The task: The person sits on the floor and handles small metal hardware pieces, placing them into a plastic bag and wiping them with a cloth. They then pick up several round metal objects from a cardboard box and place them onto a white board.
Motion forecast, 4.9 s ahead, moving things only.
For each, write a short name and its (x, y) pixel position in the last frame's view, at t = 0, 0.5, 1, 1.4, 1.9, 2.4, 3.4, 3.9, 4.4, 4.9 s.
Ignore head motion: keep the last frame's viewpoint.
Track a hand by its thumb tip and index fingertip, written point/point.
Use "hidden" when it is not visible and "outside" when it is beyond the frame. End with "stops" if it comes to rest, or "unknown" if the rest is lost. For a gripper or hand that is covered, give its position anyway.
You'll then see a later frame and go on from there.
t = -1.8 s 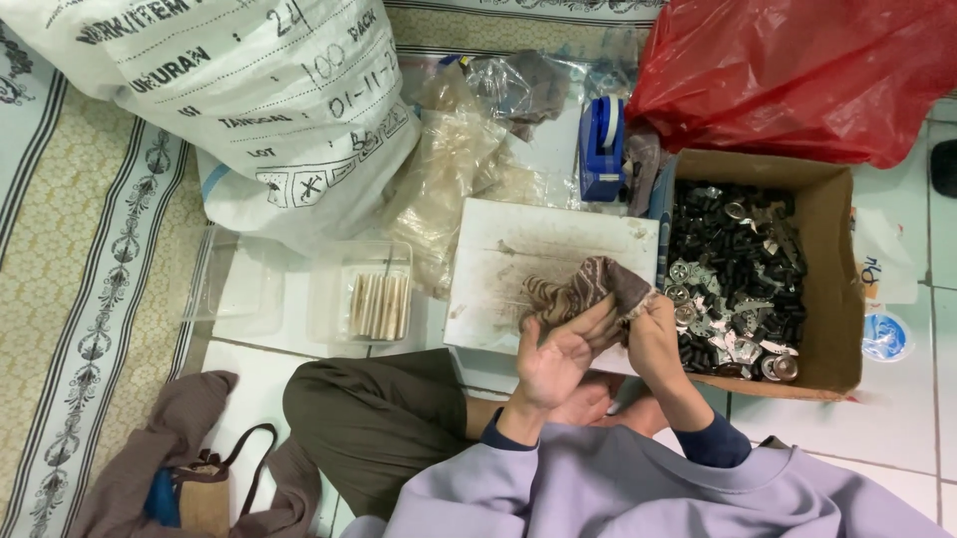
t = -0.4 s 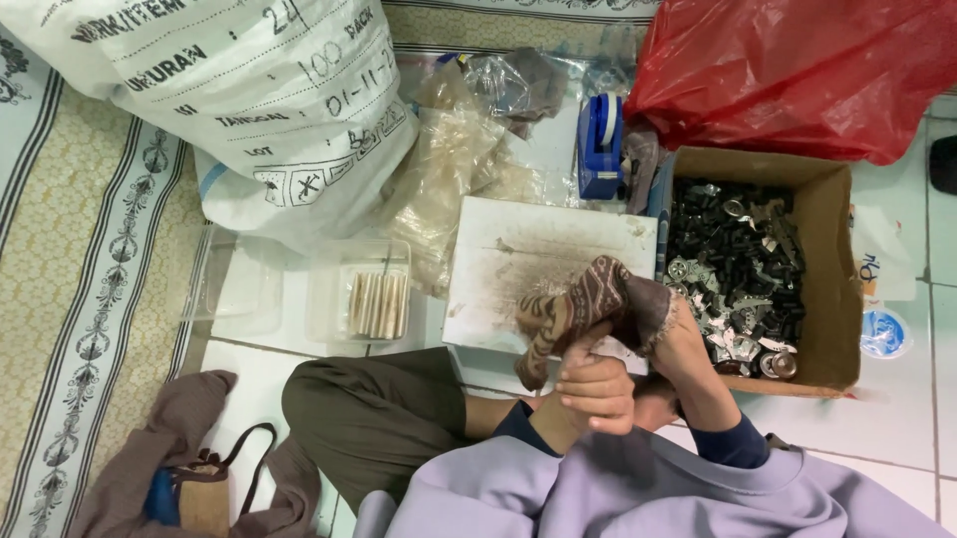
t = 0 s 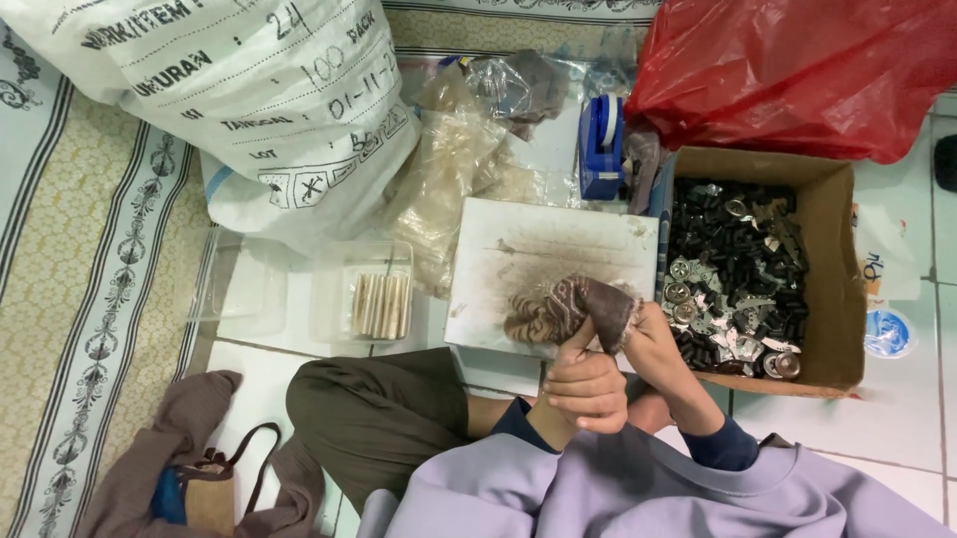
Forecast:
brown patterned cloth: (576, 311) (621, 291) (603, 297) (620, 318) (610, 297) (588, 314) (538, 200) (538, 171) stops
left hand: (595, 315)/(546, 374) (566, 309)/(530, 374) (501, 319)/(514, 256) (526, 345)/(538, 264) (531, 336)/(536, 261) (562, 327)/(566, 302) (540, 226)/(546, 210) (557, 208)/(565, 186) (710, 288)/(726, 261) (678, 322)/(673, 309)
right hand: (598, 307)/(598, 337) (631, 273)/(614, 288) (604, 315)/(594, 306) (612, 306)/(591, 308) (621, 310)/(606, 319) (603, 309)/(589, 315) (563, 219)/(557, 196) (587, 214)/(594, 181) (714, 289)/(723, 275) (678, 315)/(682, 300)

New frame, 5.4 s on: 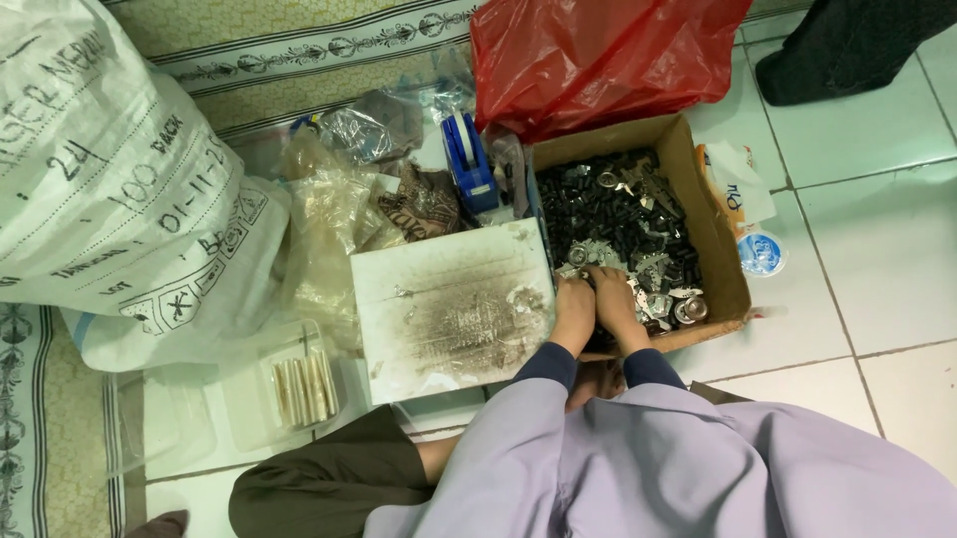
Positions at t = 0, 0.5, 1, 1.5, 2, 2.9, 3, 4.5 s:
round silver metal piece: hidden hidden hidden (591, 263) (492, 286) (495, 294) (497, 294) (474, 271)
left hand: (580, 290)/(580, 294) (583, 292)/(586, 289) (590, 284)/(594, 283) (593, 266)/(592, 260) (476, 298)/(485, 288) (472, 298)/(466, 285) (472, 296)/(460, 281) (603, 277)/(609, 240)
right hand: (590, 293)/(585, 282) (609, 307)/(605, 296) (622, 288)/(622, 281) (595, 268)/(594, 257) (498, 323)/(486, 295) (503, 291)/(493, 274) (494, 301)/(488, 287) (611, 281)/(613, 258)

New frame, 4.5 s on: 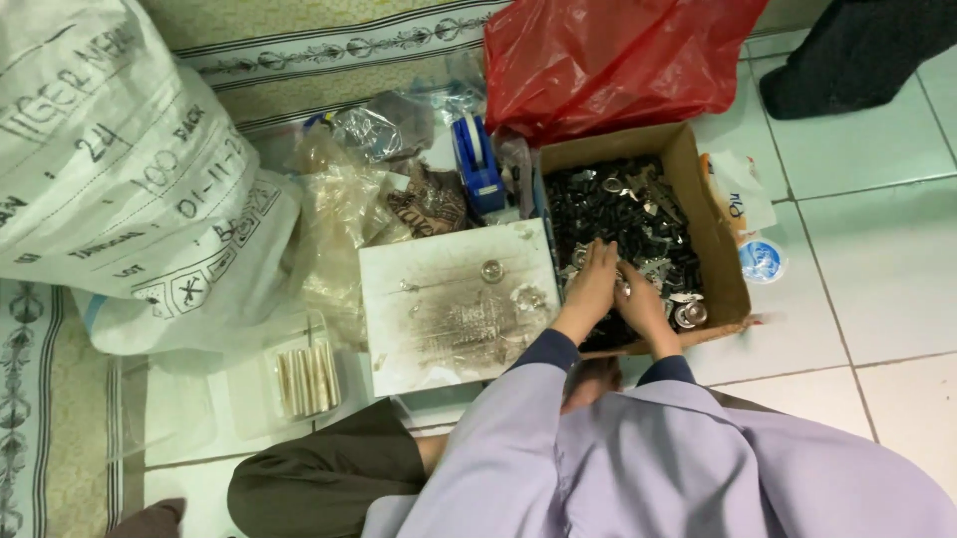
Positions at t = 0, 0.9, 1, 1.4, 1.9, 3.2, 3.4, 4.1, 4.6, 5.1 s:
round silver metal piece: hidden (611, 269) (610, 267) (549, 269) (488, 267) stops
round silver metal piece: hidden hidden hidden hidden hidden hidden hidden hidden (605, 265) (443, 274)
left hand: (605, 280)/(612, 244) (602, 272)/(606, 260) (609, 266)/(609, 239) (547, 275)/(548, 265) (471, 292)/(466, 278) (603, 274)/(607, 255) (605, 297)/(605, 267) (588, 301)/(590, 289) (607, 276)/(609, 258) (444, 275)/(447, 267)
right hand: (613, 284)/(615, 262) (606, 277)/(610, 259) (615, 268)/(614, 257) (553, 274)/(552, 264) (474, 317)/(481, 279) (622, 287)/(640, 266) (612, 306)/(614, 265) (607, 305)/(603, 301) (613, 270)/(613, 258) (484, 302)/(481, 272)

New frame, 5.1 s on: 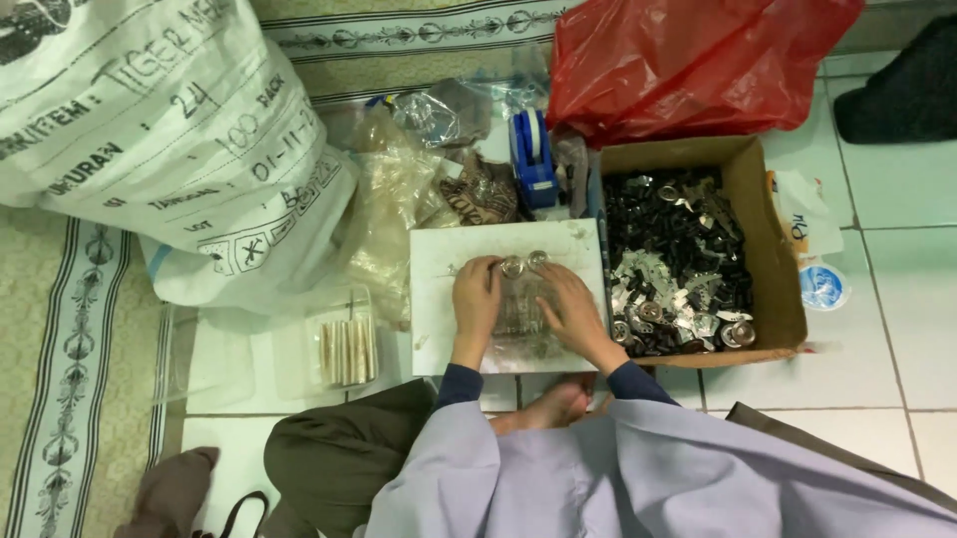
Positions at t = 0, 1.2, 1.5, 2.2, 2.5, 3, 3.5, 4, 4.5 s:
left hand: (495, 267)/(499, 259) (517, 297)/(505, 269) (546, 295)/(536, 267) (624, 350)/(638, 307) (631, 332)/(641, 305) (636, 302)/(642, 291) (631, 287)/(624, 253) (623, 310)/(629, 288) (652, 275)/(656, 267)
right hand: (534, 298)/(534, 268) (529, 293)/(529, 273) (617, 275)/(614, 270) (624, 344)/(636, 315) (636, 325)/(636, 327) (655, 295)/(654, 294) (657, 294)/(656, 283) (638, 307)/(640, 295) (659, 273)/(664, 267)

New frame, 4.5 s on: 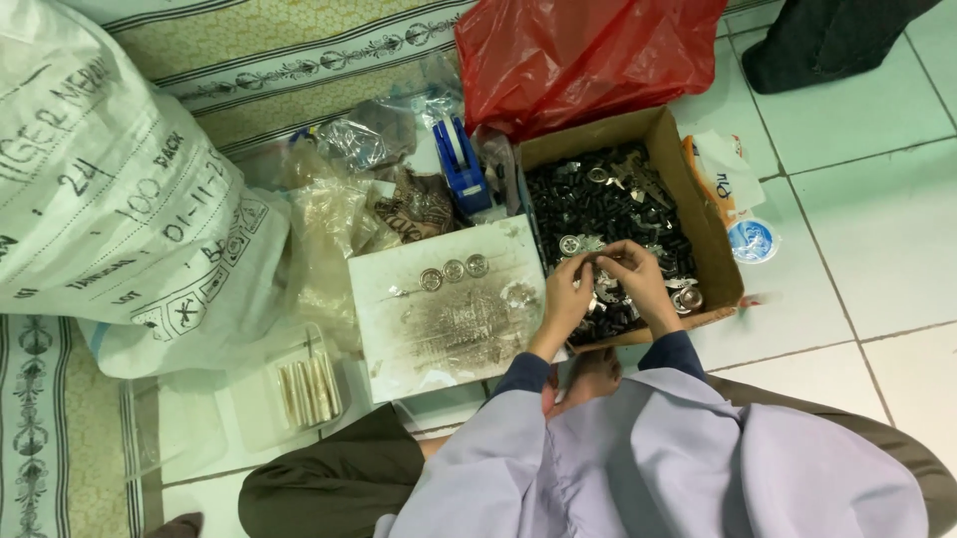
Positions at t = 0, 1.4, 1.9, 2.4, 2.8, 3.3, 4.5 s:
round silver metal piece: (592, 257) (482, 296) (479, 287) (479, 287) (479, 287) (479, 287) hidden
round silver metal piece: (570, 244) (570, 244) (570, 244) (578, 244) (585, 244) (595, 244) hidden
left hand: (590, 263)/(594, 254) (462, 303)/(452, 280) (480, 299)/(459, 271) (581, 268)/(572, 230) (575, 259)/(575, 252) (596, 244)/(596, 244) (454, 295)/(452, 271)
right hand: (597, 260)/(601, 252) (476, 309)/(476, 286) (550, 280)/(555, 243) (578, 297)/(587, 263) (586, 298)/(584, 269) (599, 251)/(602, 229) (469, 303)/(463, 273)

